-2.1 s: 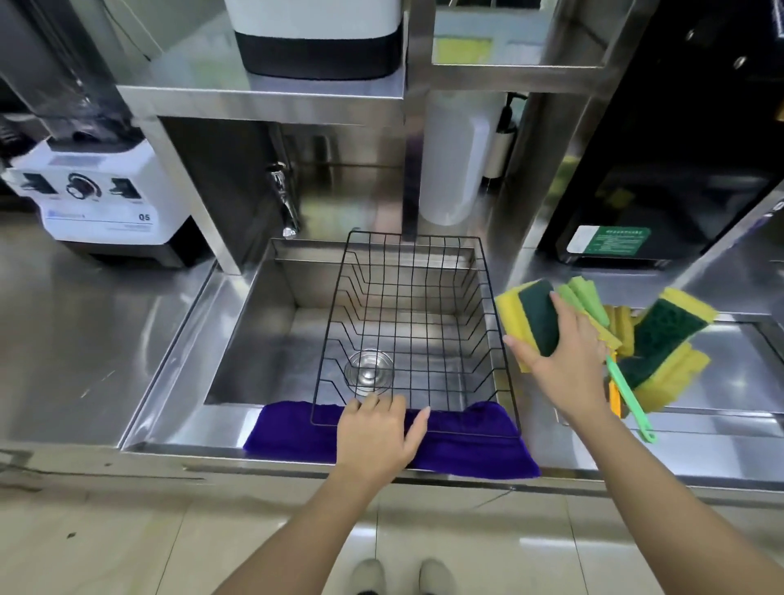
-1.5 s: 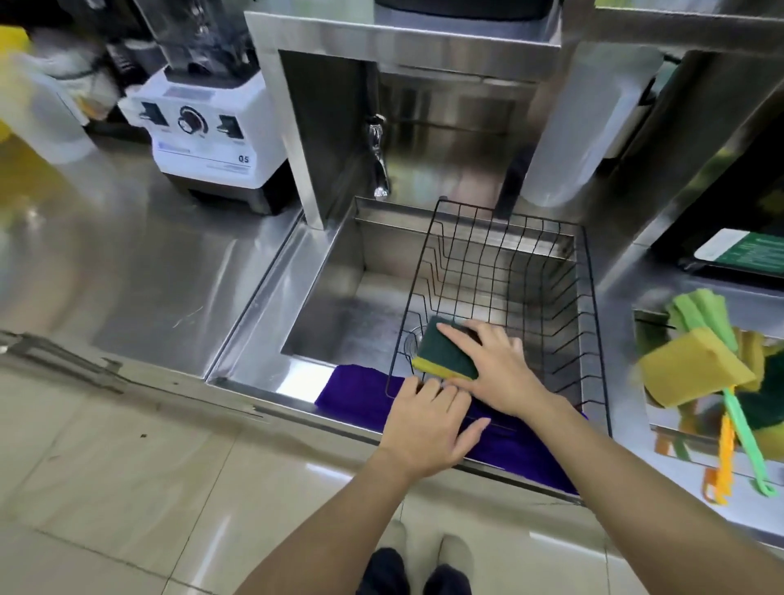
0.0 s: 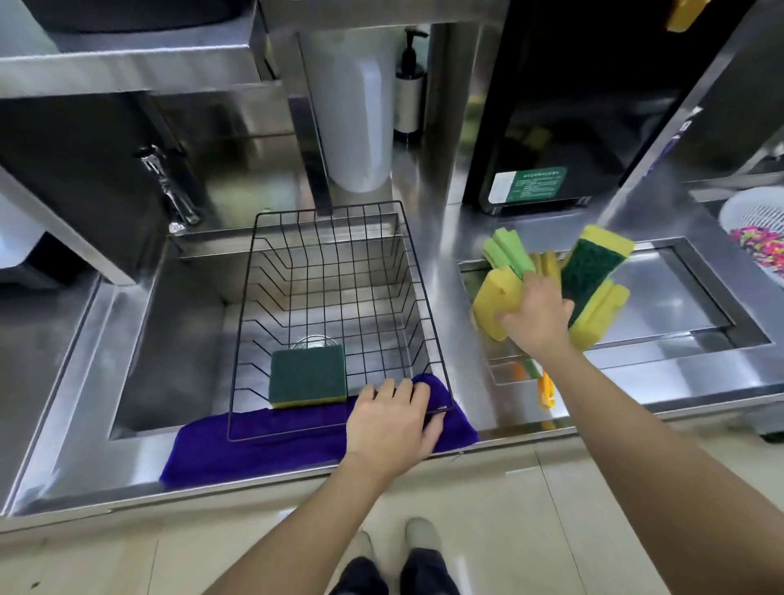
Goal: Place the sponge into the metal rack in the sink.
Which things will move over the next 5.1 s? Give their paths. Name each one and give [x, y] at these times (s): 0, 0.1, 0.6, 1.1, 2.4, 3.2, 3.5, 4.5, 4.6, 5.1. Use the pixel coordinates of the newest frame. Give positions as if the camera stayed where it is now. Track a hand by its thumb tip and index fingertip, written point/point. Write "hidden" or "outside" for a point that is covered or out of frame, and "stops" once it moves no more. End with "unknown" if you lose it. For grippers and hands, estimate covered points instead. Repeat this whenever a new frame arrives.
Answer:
green and yellow sponge: [496, 302] [492, 290] [335, 268] [284, 322] [310, 330] stops
green and yellow sponge: [598, 314] [598, 314] [598, 314] [598, 314] [598, 314] [601, 308] [602, 305] [351, 238] [333, 245] [312, 290]
left hand: [436, 407]/[410, 402] [436, 407]/[410, 402] [350, 415]/[330, 397] [328, 411]/[308, 402] [327, 413]/[311, 410] [457, 411]/[430, 401] [456, 409]/[428, 400] [342, 402]/[319, 398] stops
right hand: [502, 310]/[523, 286] [485, 295]/[511, 268] [340, 290]/[347, 246] [277, 353]/[296, 302] [329, 318]/[329, 301] [551, 267]/[601, 249] [563, 315]/[611, 319] [347, 235]/[371, 219] [336, 240]/[357, 229] [322, 277]/[333, 271]

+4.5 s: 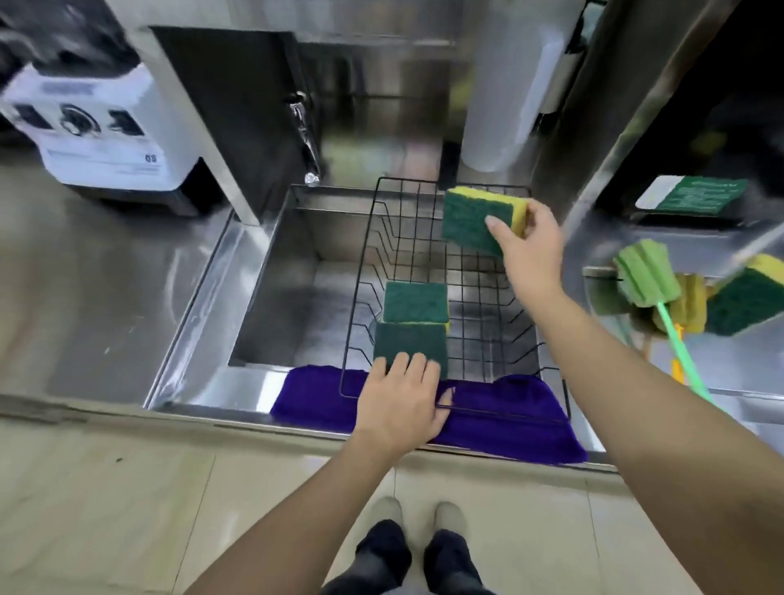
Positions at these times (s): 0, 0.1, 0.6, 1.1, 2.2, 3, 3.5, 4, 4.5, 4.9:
green and yellow sponge: [483, 218] [458, 222] [417, 263] stops
green and yellow sponge: [747, 297] [747, 297] [747, 297] [747, 297] [751, 297] [589, 204] [467, 199] [425, 217] [422, 233] [422, 231]
left hand: [445, 384]/[421, 374] [445, 384]/[422, 375] [447, 379]/[426, 370] [454, 387]/[431, 374] [569, 416]/[532, 405] [489, 398]/[461, 379] [454, 394]/[434, 380] [456, 393]/[438, 385] stops
right hand: [487, 215]/[511, 202] [469, 219]/[489, 210] [436, 252]/[445, 248] [437, 262]/[446, 259] [754, 329]/outside [593, 219]/[623, 187] [477, 202]/[506, 196] [439, 211]/[458, 210] [432, 231]/[451, 233] [441, 240]/[455, 234]

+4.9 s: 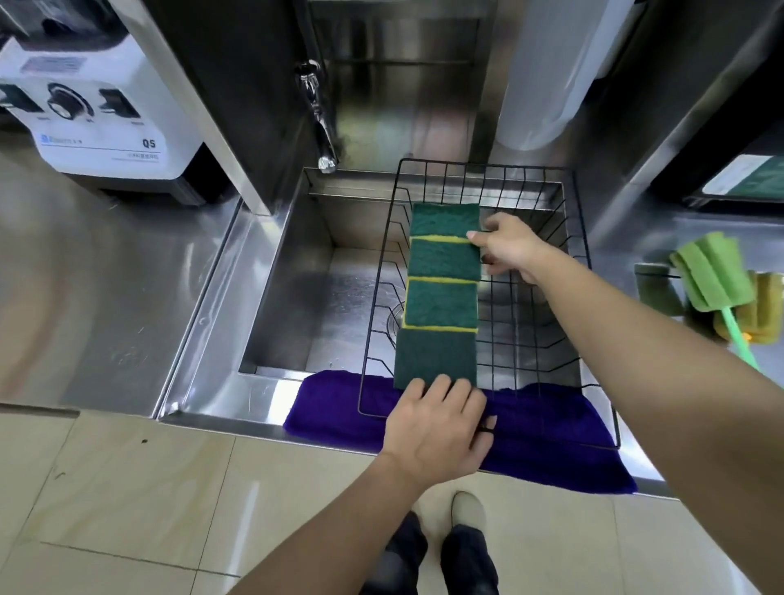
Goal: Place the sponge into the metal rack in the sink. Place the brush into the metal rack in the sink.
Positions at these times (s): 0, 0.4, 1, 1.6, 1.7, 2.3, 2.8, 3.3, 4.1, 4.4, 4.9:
green sponge brush: [729, 319] [729, 319] [728, 321] [624, 235] [583, 246] [491, 296] [495, 302] [495, 302] [495, 302] [495, 302] [495, 318]
yellow sponge brush with orange handle: [757, 321] [757, 321] [757, 321] [757, 321] [757, 321] [757, 321] [757, 321] [734, 365] [679, 233] [561, 263] [541, 302]
left hand: [486, 412]/[466, 402] [563, 450]/[537, 401] [573, 440]/[546, 399] [548, 434]/[517, 409] [536, 432]/[506, 407] [525, 418]/[492, 409] [541, 435]/[512, 411] [591, 439]/[563, 406] [604, 452]/[574, 408] [537, 395]/[536, 392] [516, 304]/[530, 287]
right hand: [467, 233]/[482, 225] [631, 224]/[637, 206] [733, 351]/[753, 347] [601, 247]/[610, 263] [563, 261]/[573, 270] [483, 313]/[498, 306] [540, 272]/[541, 277] [735, 349]/[757, 354] [640, 236]/[647, 260] [538, 288]/[546, 293] [538, 327]/[540, 316]

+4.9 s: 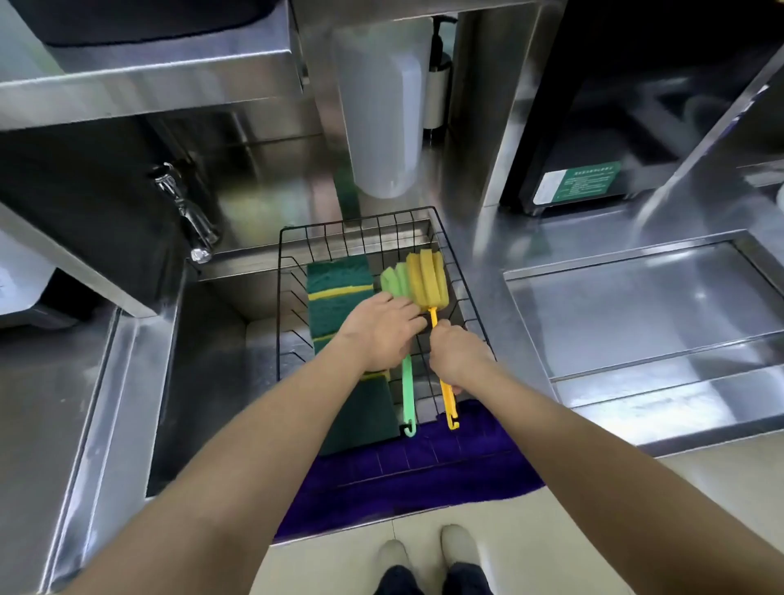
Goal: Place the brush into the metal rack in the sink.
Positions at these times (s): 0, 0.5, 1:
left hand: [418, 336]/[427, 316] [411, 326]/[408, 309] [401, 322]/[394, 301]

